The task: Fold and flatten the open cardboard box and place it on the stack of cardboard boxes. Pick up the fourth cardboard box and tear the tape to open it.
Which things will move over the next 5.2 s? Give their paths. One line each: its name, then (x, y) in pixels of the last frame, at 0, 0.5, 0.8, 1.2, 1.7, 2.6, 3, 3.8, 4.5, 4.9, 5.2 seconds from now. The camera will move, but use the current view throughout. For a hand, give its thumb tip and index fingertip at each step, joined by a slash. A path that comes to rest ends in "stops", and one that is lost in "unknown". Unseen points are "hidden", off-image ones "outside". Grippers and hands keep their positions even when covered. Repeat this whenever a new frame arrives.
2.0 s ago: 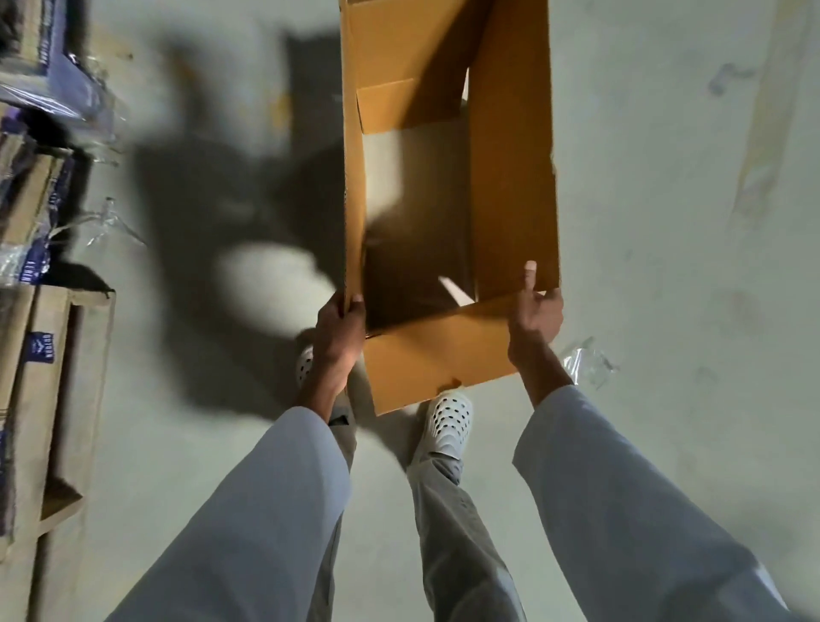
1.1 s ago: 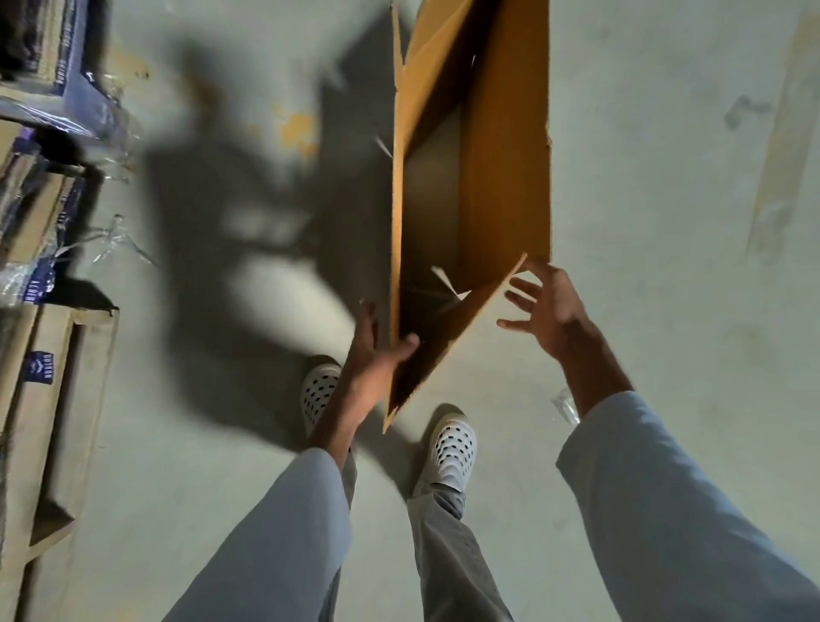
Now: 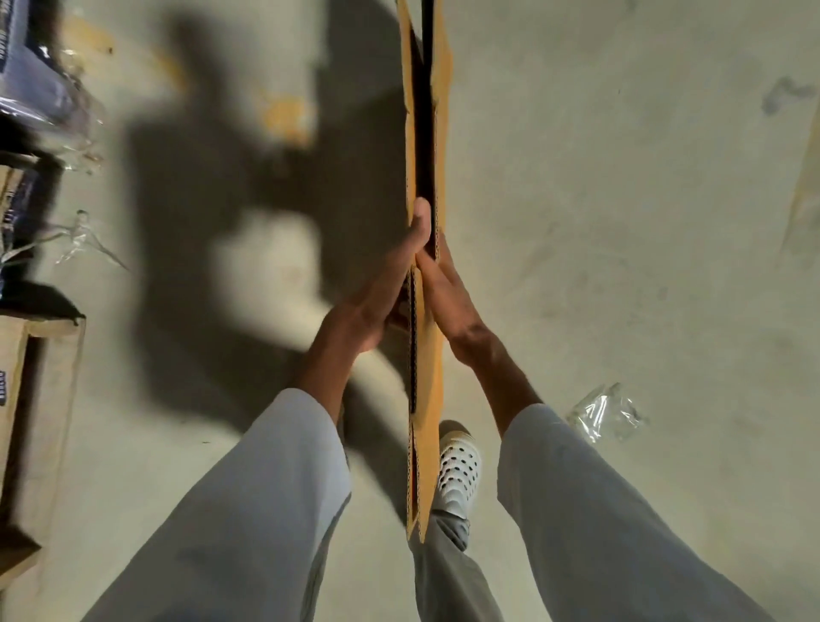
orange Crompton cardboard box: (425, 257) (360, 264) (347, 262) (354, 209) outside hidden hidden hidden hidden hidden hidden
left hand: (432, 207)/(441, 230) (325, 258)/(328, 265) (293, 240)/(291, 249) (223, 342)/(220, 314) unknown
right hand: (413, 230)/(426, 218) (419, 364)/(440, 374) (413, 391)/(427, 405) (415, 331)/(421, 326) unknown

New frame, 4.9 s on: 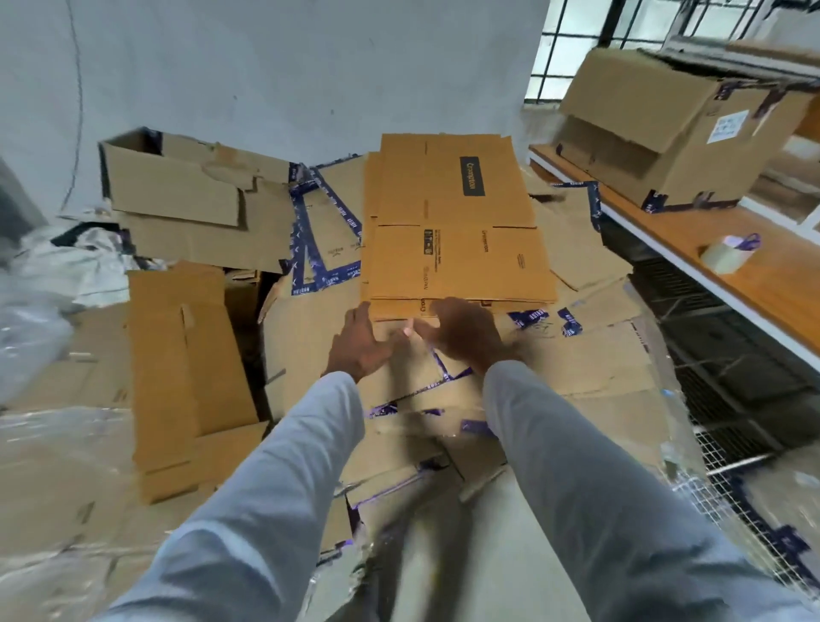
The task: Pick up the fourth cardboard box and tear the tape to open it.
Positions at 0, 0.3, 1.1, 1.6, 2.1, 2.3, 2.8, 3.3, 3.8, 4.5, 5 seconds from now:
orange Crompton cardboard box: (190, 382) (190, 382) (190, 382) (179, 372) (185, 375) (181, 369) (158, 429) outside outside outside outside
left hand: (412, 326)/(372, 304) (281, 399)/(244, 369) (31, 507)/(25, 476) (132, 461)/(135, 440) (86, 475)/(123, 461) (76, 464)/(112, 436) outside/(32, 460) outside outside outside outside
right hand: (415, 321)/(434, 317) (283, 393)/(311, 373) (48, 497)/(99, 484) (158, 424)/(191, 461) (150, 443)/(155, 443) (118, 434)/(111, 433) (12, 498)/(0, 491) outside outside outside outside

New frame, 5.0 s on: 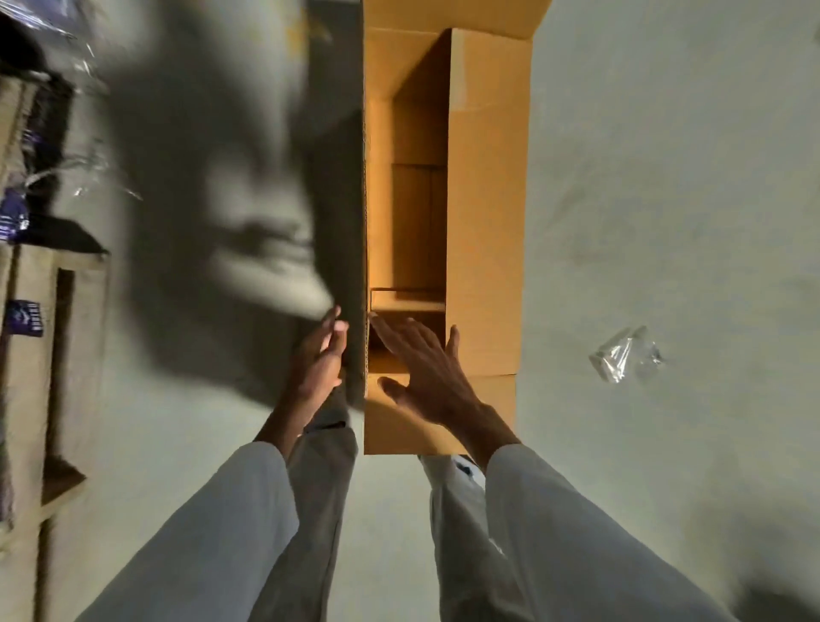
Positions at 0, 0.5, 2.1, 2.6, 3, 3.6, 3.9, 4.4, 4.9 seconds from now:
orange Crompton cardboard box: (442, 218) (424, 219) (514, 157) (366, 185) (396, 159) (468, 94) (457, 26) (409, 226) (408, 212)
left hand: (352, 330)/(341, 304) (342, 323)/(310, 292) (268, 254)/(321, 267) (235, 273)/(287, 285) unknown
right hand: (378, 383)/(375, 316) (452, 332)/(460, 328) (412, 308)/(419, 327) (529, 281)/(492, 288) unknown

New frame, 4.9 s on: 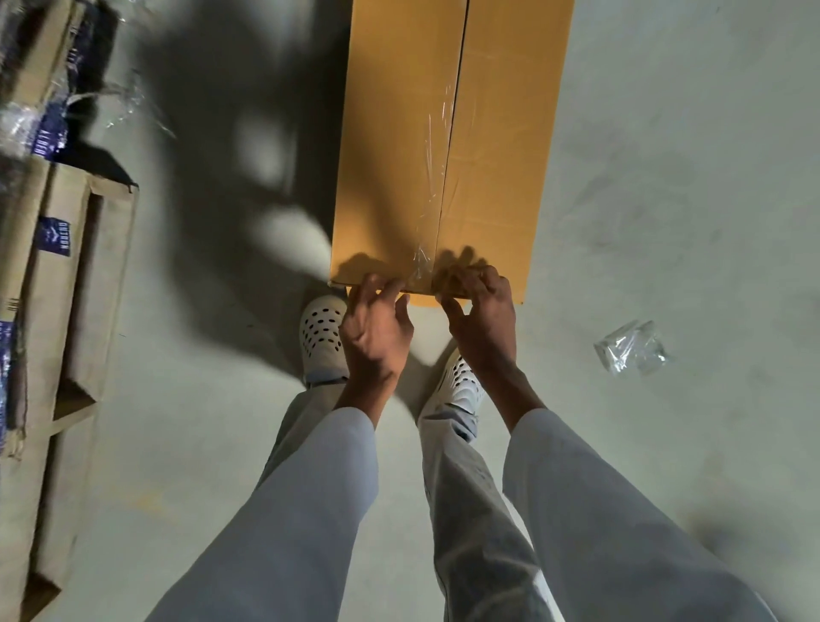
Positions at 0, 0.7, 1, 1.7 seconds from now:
left hand: (402, 297)/(403, 285) (400, 292)/(405, 283) (389, 290)/(399, 272) (421, 261)/(425, 224)
right hand: (442, 298)/(449, 268) (425, 283)/(427, 254) (424, 277)/(419, 271) (453, 258)/(445, 240)

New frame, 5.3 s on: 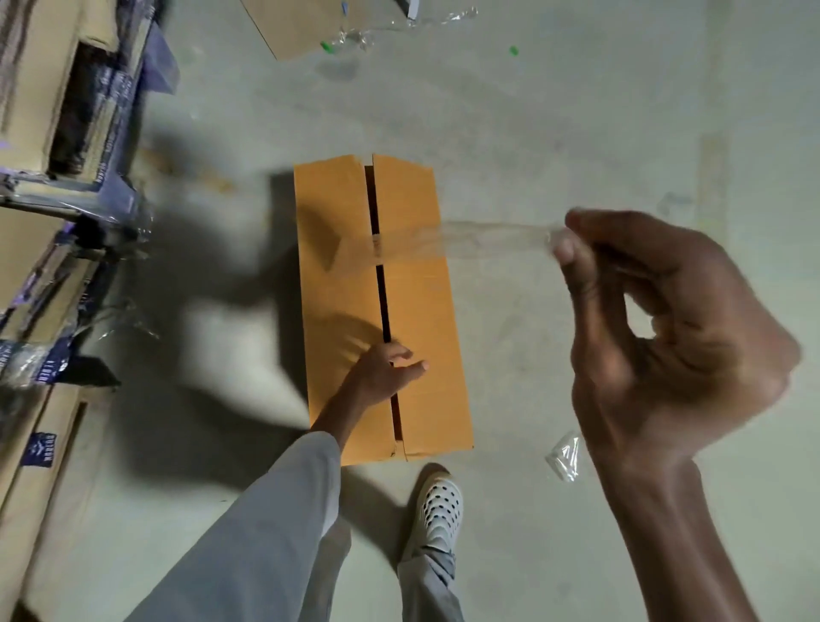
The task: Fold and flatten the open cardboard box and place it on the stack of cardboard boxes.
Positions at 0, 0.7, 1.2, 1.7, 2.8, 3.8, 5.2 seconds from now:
orange Crompton cardboard box: hidden (349, 314) (349, 314) (349, 314) (349, 314) (349, 314) (433, 286)
strip of clear packing tape: hidden (639, 404) (651, 478) (648, 484) (610, 495) stops

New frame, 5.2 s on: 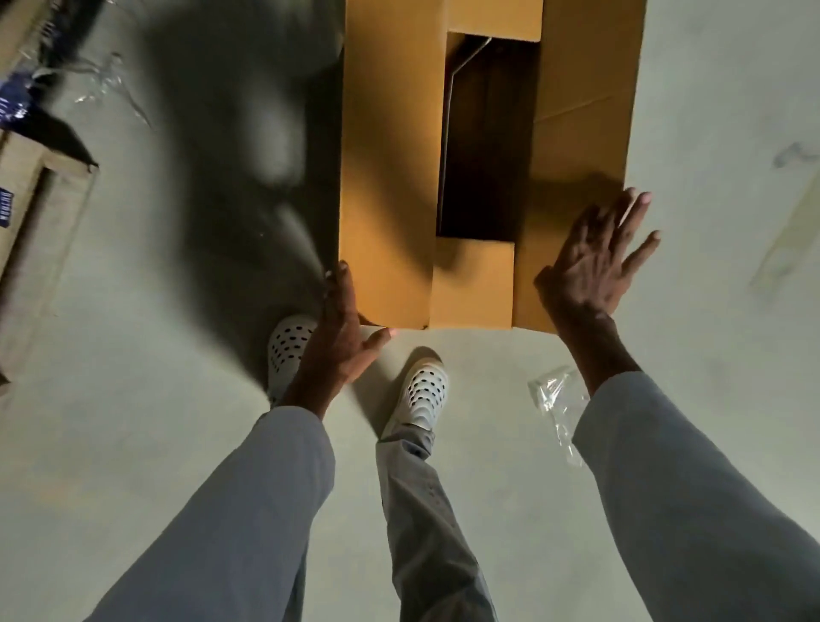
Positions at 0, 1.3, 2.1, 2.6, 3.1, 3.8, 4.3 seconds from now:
orange Crompton cardboard box: (480, 160) (452, 189) (430, 212) (447, 190) (434, 193) (423, 166) (409, 147)
left hand: (397, 326)/(338, 259) (329, 246)/(337, 272) (351, 374)/(344, 357) (400, 229)/(388, 248) (381, 284)/(371, 273) (328, 233)/(329, 222) (251, 230)/(244, 223)
right hand: (566, 268)/(600, 207) (503, 338)/(545, 363) (444, 189)/(464, 205) (453, 251)/(449, 236) (441, 239)/(413, 258) (443, 289)/(440, 296) (560, 283)/(547, 274)

